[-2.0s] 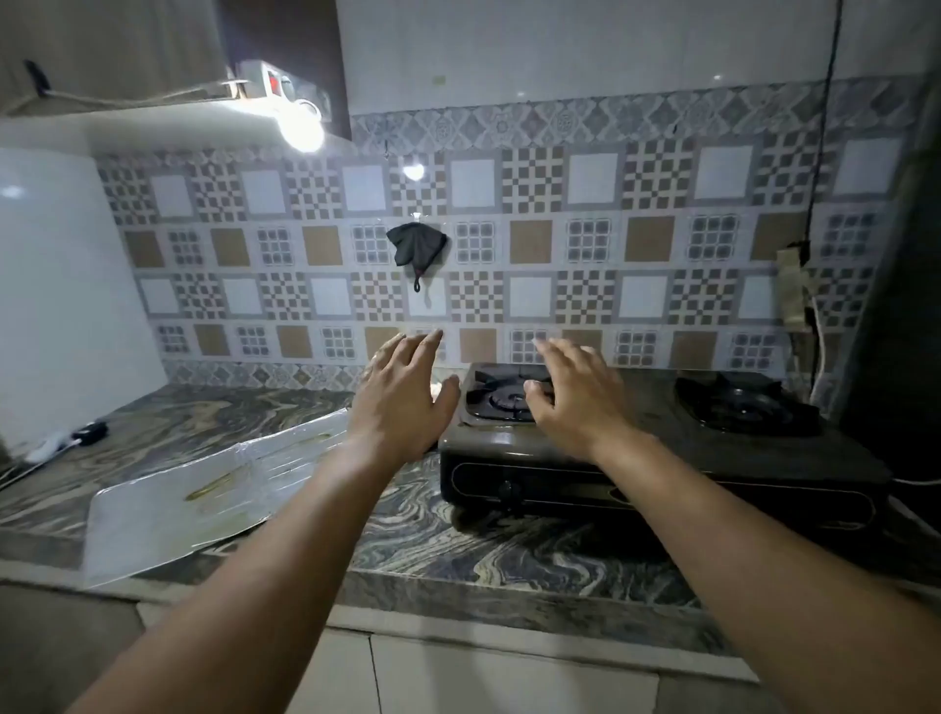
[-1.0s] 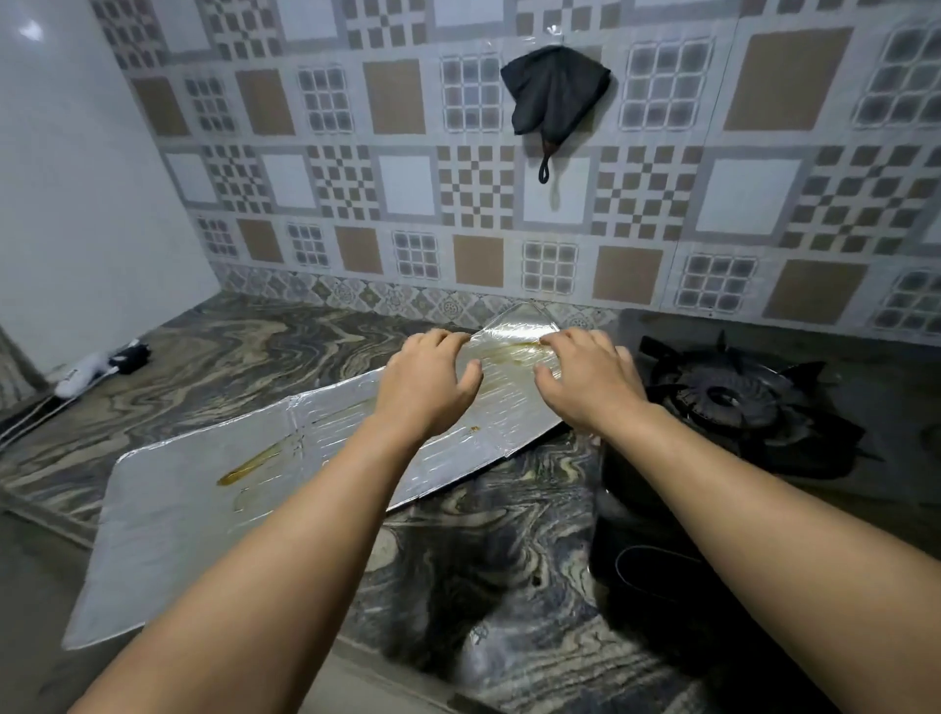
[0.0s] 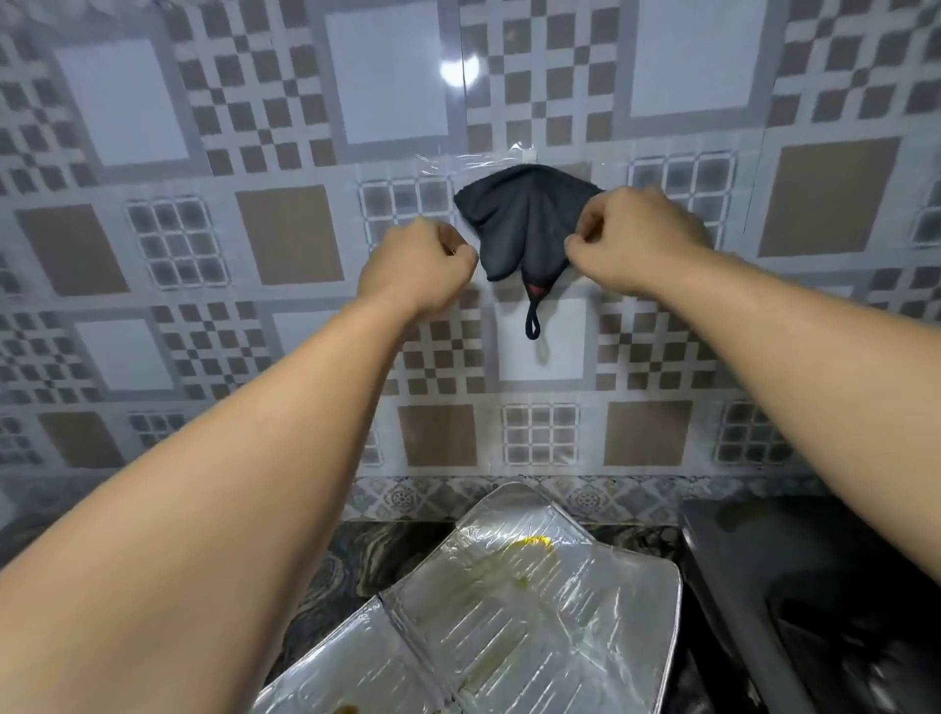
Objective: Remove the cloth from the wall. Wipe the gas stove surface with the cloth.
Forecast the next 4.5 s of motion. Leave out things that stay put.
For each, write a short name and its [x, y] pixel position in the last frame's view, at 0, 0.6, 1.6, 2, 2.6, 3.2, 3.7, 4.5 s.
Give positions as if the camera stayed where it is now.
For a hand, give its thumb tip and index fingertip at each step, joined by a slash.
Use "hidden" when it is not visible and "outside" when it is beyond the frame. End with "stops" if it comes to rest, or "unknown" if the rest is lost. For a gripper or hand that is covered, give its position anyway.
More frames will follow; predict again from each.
dark grey cloth with hanging loop: [526, 221] [530, 227] [508, 437] [584, 507] [738, 499] [741, 470] [727, 519] [749, 535]
left hand: [462, 250]/[468, 257] [481, 208]/[493, 186] [458, 374]/[470, 361] [594, 439]/[567, 399] [725, 435]/[740, 423] [727, 501]/[724, 489] [736, 565]/[718, 523] [753, 554]/[677, 504]
right hand: [572, 238]/[575, 239] [589, 205]/[567, 181] [545, 367]/[533, 346] [630, 415]/[606, 366] [758, 492]/[742, 402] [781, 474]/[729, 427] [714, 470]/[680, 429] [746, 533]/[693, 476]

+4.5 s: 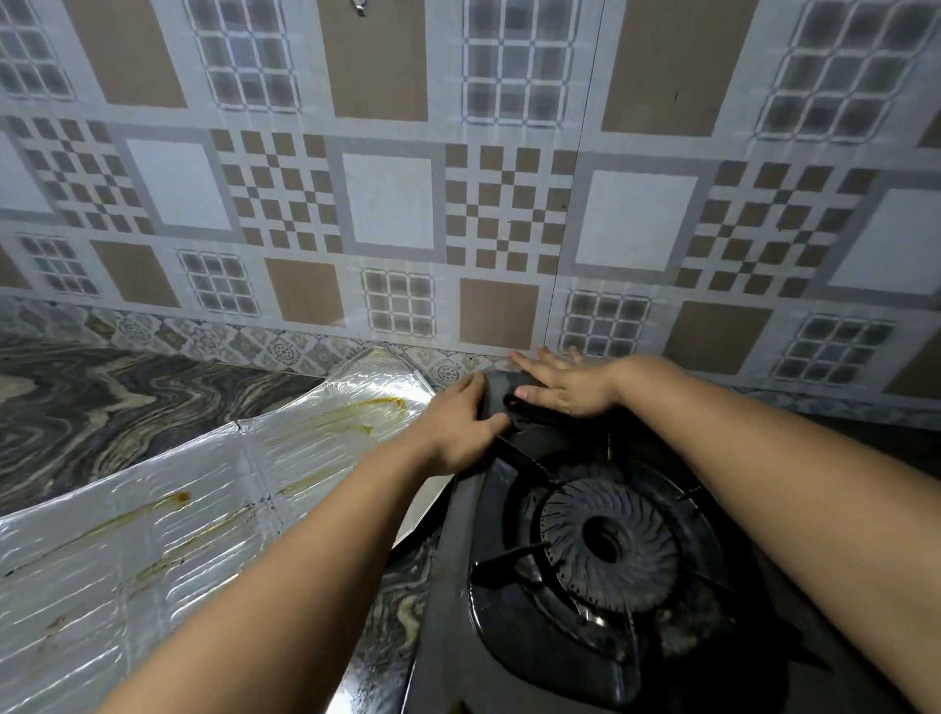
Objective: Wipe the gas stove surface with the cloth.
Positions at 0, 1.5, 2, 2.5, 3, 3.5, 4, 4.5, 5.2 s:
dark grey cloth with hanging loop: [541, 408] [836, 450] [814, 453] [884, 442] [892, 445] outside outside outside [805, 479]
left hand: [511, 413]/[483, 373] [549, 400]/[529, 369] [551, 402]/[530, 375] [546, 395]/[519, 378] [785, 437]/[754, 385] [782, 449]/[746, 391] [784, 451]/[748, 392] [784, 449]/[752, 392] [763, 435]/[745, 392]
right hand: [514, 396]/[510, 353] [821, 408]/[821, 391] [795, 422]/[790, 387] [873, 409]/[882, 391] [884, 410]/[893, 390] outside outside [933, 417]/outside [790, 460]/[798, 423]

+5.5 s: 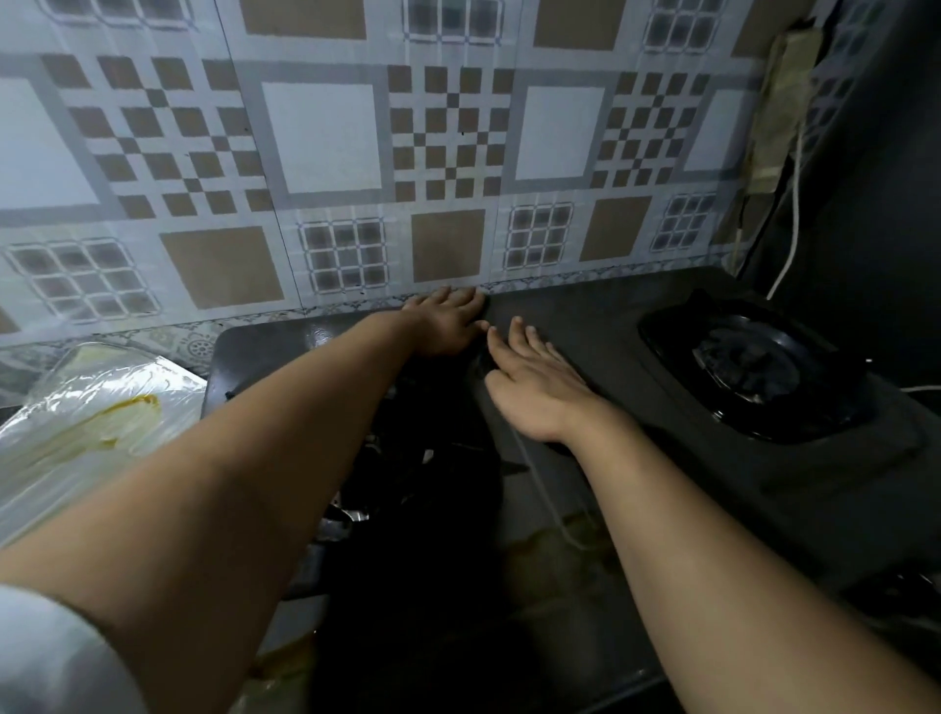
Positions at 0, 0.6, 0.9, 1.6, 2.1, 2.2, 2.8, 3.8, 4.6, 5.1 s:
dark grey cloth with hanging loop: [507, 383] [530, 430] [555, 384] [592, 415] [529, 477] [541, 477] [659, 460] [539, 538] [749, 522] [775, 565]
left hand: [487, 322]/[479, 289] [487, 329]/[485, 294] [487, 328]/[485, 293] [488, 328]/[485, 295] [487, 331]/[485, 295] [487, 330]/[485, 295] [488, 330]/[484, 295] [470, 330]/[471, 318] [693, 421]/[691, 367] [684, 415]/[682, 372]
right hand: [492, 370]/[490, 323] [498, 389]/[491, 340] [534, 347]/[538, 311] [558, 369]/[598, 336] [496, 430]/[502, 375] [512, 432]/[515, 377] [649, 415]/[666, 378] [520, 483]/[510, 437] [741, 504]/[726, 438] [750, 527]/[708, 460]

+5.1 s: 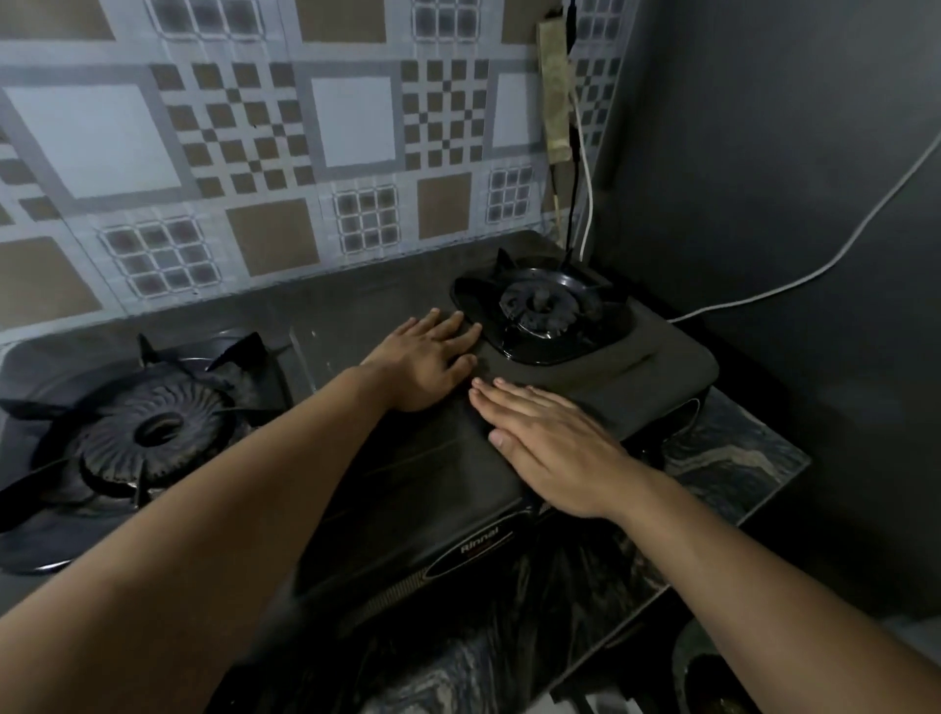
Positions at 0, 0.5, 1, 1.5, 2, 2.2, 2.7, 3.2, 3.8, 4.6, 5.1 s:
dark grey cloth with hanging loop: [518, 456] [643, 409] [681, 362] [653, 411] [587, 443] [565, 444] [496, 461] [370, 520] [190, 607] outside [114, 688]
left hand: [473, 356]/[479, 322] [473, 356]/[480, 323] [473, 356]/[478, 322] [472, 355]/[479, 321] [474, 356]/[478, 323] [471, 354]/[472, 325] [131, 355]/[145, 332] outside outside stops
right hand: [492, 430]/[471, 386] [623, 370]/[600, 353] [678, 320]/[675, 324] [650, 367]/[652, 340] [573, 421]/[565, 388] [550, 424]/[545, 389] [473, 456]/[477, 408] [329, 522]/[372, 459] [83, 633]/[199, 510] outside outside/[82, 642]

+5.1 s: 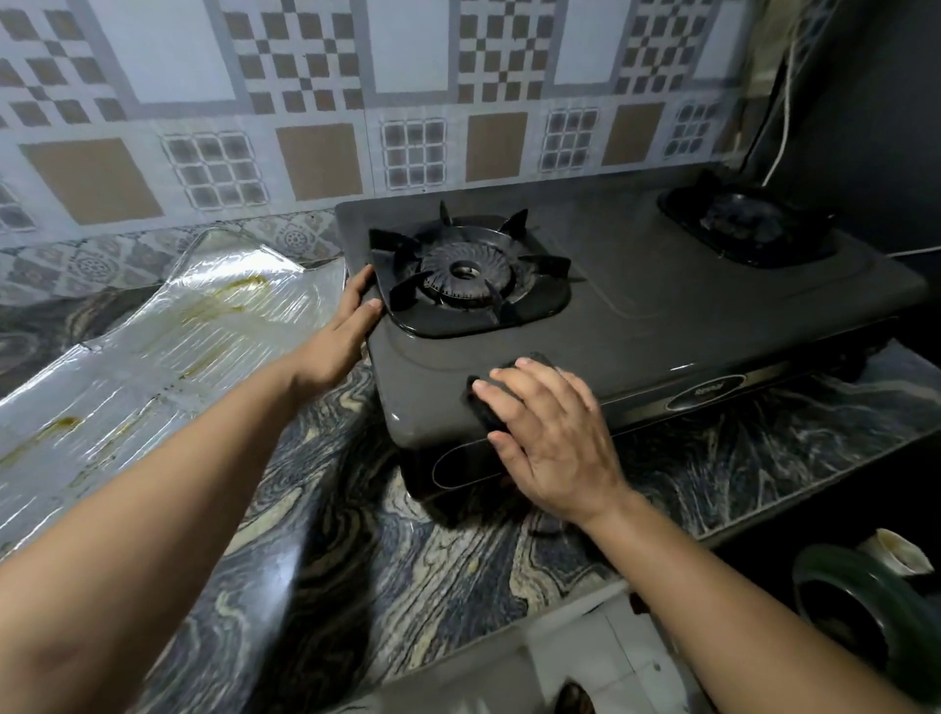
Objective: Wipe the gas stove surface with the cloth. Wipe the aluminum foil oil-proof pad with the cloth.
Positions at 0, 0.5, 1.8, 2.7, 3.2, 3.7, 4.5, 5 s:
dark grey cloth with hanging loop: [507, 405] [678, 352] [552, 302] outside outside outside outside outside
left hand: [379, 297]/[373, 263] [379, 298]/[377, 265] [134, 484]/[89, 441] outside outside outside outside outside
right hand: [494, 424]/[483, 375] [675, 348]/[662, 327] [568, 246]/[546, 236] outside outside outside outside outside

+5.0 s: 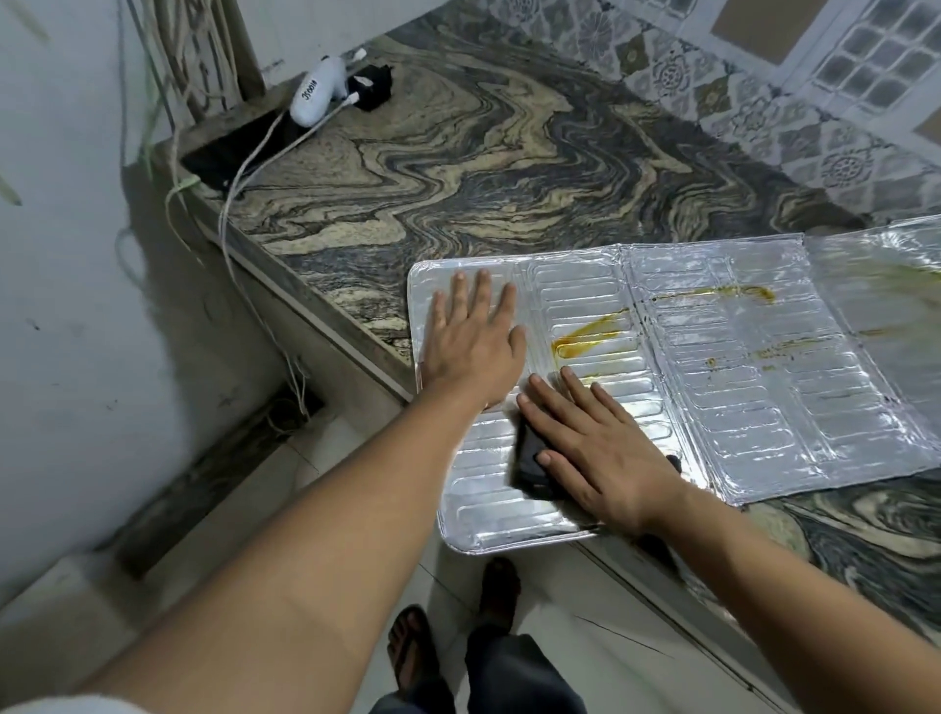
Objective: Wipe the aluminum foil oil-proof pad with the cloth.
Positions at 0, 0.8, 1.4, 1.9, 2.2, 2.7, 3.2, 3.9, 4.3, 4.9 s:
dark grey cloth with hanging loop: [556, 453] [531, 270] [612, 390] [689, 428] [705, 433] [647, 298] [672, 280] [769, 433] [792, 414] [721, 264]
left hand: [519, 325]/[505, 281] [522, 317]/[500, 278] [521, 318]/[505, 275] [532, 329]/[523, 282] [624, 356]/[597, 311] [649, 359]/[606, 307] [662, 363]/[609, 307] [662, 354]/[644, 306] [719, 366]/[685, 318] [715, 366]/[687, 317]
right hand: [545, 450]/[526, 395] [528, 256]/[518, 221] [609, 385]/[583, 343] [680, 426]/[669, 366] [699, 435]/[671, 379] [646, 292]/[629, 253] [677, 270]/[678, 237] [766, 430]/[748, 378] [791, 405]/[760, 360] [727, 254]/[719, 224]

